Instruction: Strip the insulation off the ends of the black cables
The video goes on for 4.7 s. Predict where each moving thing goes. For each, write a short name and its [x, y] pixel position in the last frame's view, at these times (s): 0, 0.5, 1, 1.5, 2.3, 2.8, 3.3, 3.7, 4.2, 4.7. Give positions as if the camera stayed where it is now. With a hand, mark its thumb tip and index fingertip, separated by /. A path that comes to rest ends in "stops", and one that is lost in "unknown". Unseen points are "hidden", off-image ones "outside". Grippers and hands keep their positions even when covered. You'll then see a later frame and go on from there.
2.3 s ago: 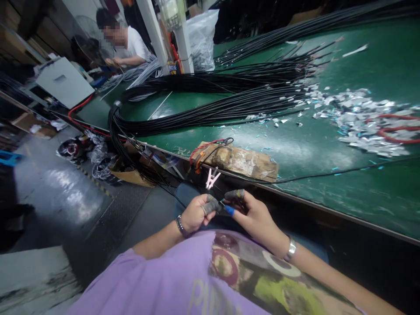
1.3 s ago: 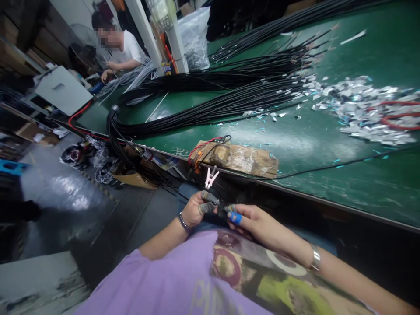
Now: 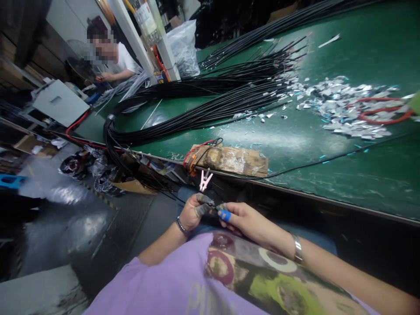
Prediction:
left hand: [210, 206]/[209, 204] [211, 207]/[210, 205] [209, 203]/[209, 206] [211, 202]/[211, 208] [221, 207]/[217, 211] [221, 207]/[217, 211] [222, 207]/[215, 211] [225, 210]/[218, 213] [225, 212]/[218, 215] [225, 207]/[221, 217]
right hand: [212, 214]/[224, 223] [213, 214]/[224, 222] [216, 207]/[217, 203] [220, 202]/[225, 205] [220, 204]/[226, 207] [221, 201]/[224, 207] [221, 205]/[224, 207] [221, 205]/[224, 208] [219, 205]/[224, 206] [218, 199]/[225, 203]

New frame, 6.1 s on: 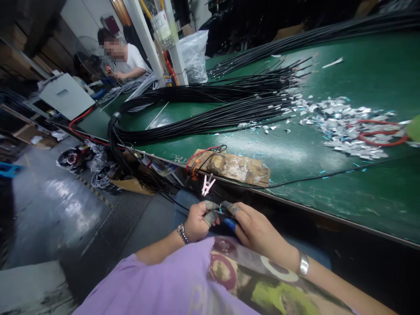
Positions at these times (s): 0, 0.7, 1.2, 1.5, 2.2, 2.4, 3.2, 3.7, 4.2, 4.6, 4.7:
black cable: [219, 211] [222, 210] [222, 209] [223, 210] [224, 208] [223, 208] [224, 212] [225, 218] [232, 215] [229, 212] [229, 215]
small black snips: hidden hidden hidden hidden hidden hidden [240, 202] [245, 203] [250, 204] stops
left hand: [221, 212]/[221, 214] [221, 212]/[222, 217] [221, 216]/[224, 221] [221, 216]/[227, 218] [226, 212]/[227, 214] [222, 212]/[226, 212] [228, 214]/[220, 217] [219, 223]/[221, 221] [231, 214]/[225, 216] [226, 215]/[222, 215] [227, 214]/[222, 215]
right hand: [235, 219]/[227, 217] [228, 212]/[224, 215] [224, 213]/[226, 219] [223, 211]/[225, 215] [236, 212]/[230, 205] [238, 213]/[229, 209] [229, 206]/[233, 215] [242, 216]/[233, 217] [236, 213]/[242, 216] [231, 214]/[241, 217] [232, 212]/[242, 218]

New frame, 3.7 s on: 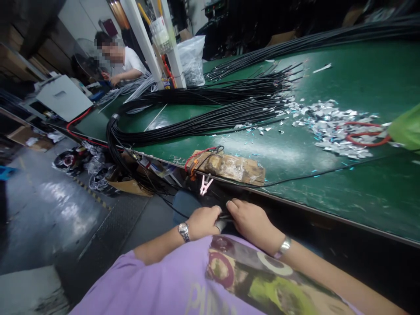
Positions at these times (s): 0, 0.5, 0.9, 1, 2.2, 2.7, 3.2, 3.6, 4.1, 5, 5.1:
black cable: [222, 217] [229, 214] [227, 211] [226, 215] [219, 219] [212, 215] [220, 214] [219, 213] [212, 210] [221, 221] [210, 211]
small black snips: [242, 202] [247, 203] [246, 203] [246, 203] hidden hidden [233, 210] hidden hidden hidden [255, 201]
left hand: [217, 223]/[219, 221] [228, 213]/[222, 215] [224, 215]/[220, 215] [225, 213]/[220, 215] [222, 223]/[213, 225] [217, 220]/[209, 221] [212, 214]/[216, 210] [220, 213]/[213, 224] [209, 209]/[205, 221] [218, 220]/[208, 225] [208, 213]/[205, 222]
right hand: [239, 215]/[231, 216] [233, 212]/[239, 215] [228, 213]/[238, 216] [229, 211]/[239, 217] [226, 212]/[223, 216] [224, 223]/[214, 223] [224, 221]/[233, 224] [223, 216]/[237, 223] [219, 214]/[219, 215] [229, 216]/[237, 223] [235, 205]/[244, 218]

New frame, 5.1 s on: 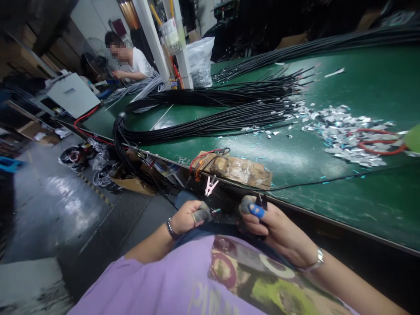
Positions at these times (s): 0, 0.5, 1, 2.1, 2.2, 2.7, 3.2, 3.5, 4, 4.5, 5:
black cable: [214, 212] [213, 213] [215, 212] [219, 219] [215, 212] [214, 217] [215, 207] [215, 219] [212, 208] [198, 203] [205, 201]
small black snips: [261, 204] [232, 208] [232, 208] [240, 203] [240, 203] [231, 208] [228, 208] [227, 208] [237, 204] [245, 200] hidden
left hand: [213, 214]/[208, 222] [212, 212]/[205, 220] [213, 211]/[207, 220] [220, 216]/[211, 222] [213, 211]/[209, 219] [214, 214]/[207, 221] [212, 207]/[206, 211] [210, 214]/[207, 218] [208, 206]/[204, 210] [197, 204]/[196, 207] [200, 203]/[200, 205]
right hand: [241, 207]/[249, 221] [215, 214]/[220, 215] [215, 213]/[222, 217] [237, 210]/[233, 212] [232, 209]/[233, 212] [216, 217]/[223, 219] [228, 213]/[227, 212] [217, 218]/[222, 221] [222, 210]/[218, 211] [234, 204]/[234, 208] [208, 215]/[208, 207]

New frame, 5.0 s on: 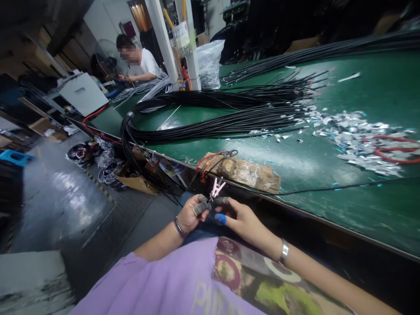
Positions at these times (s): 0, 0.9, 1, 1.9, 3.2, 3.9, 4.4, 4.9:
black cable: [211, 202] [215, 211] [215, 214] [217, 220] [223, 216] stops
small black snips: hidden hidden hidden [233, 210] [244, 212] [243, 207] [243, 210] [242, 211]
left hand: [206, 203]/[205, 206] [213, 213]/[207, 217] [215, 215]/[208, 218] [216, 222]/[215, 222] [220, 217]/[220, 218] [225, 219]/[218, 220] stops
right hand: [214, 215]/[214, 208] [223, 212]/[226, 219] [224, 213]/[227, 219] [217, 215]/[225, 219] [226, 219]/[232, 223] [226, 207]/[232, 217] [227, 212]/[230, 223] [226, 217]/[230, 221]

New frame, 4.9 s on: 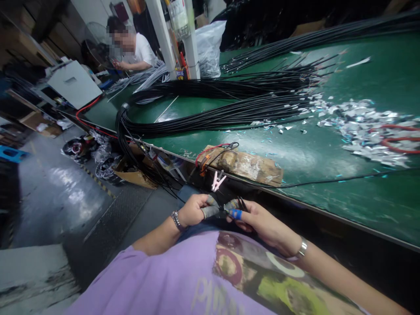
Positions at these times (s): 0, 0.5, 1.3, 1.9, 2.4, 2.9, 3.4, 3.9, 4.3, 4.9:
black cable: [222, 211] [222, 212] [214, 216] [212, 211] [208, 193] [211, 193] [210, 198] [176, 180] [175, 179] [207, 209]
small black snips: [242, 205] hidden hidden [239, 193] [227, 195] [227, 193] [232, 198] [235, 206] [235, 206] [229, 199]
left hand: [224, 212]/[215, 212] [221, 214]/[216, 214] [213, 218]/[208, 216] [209, 211]/[205, 212] [205, 190]/[203, 193] [211, 190]/[206, 194] [205, 197]/[204, 198] [180, 182]/[179, 195] [180, 182]/[179, 194] [200, 207]/[201, 210]
right hand: [226, 211]/[230, 215] [228, 205]/[231, 211] [216, 204]/[225, 210] [220, 191]/[229, 202] [220, 173]/[219, 190] [217, 173]/[222, 189] [224, 177]/[221, 193] [223, 188]/[221, 202] [221, 192]/[222, 205] [210, 208]/[213, 203]

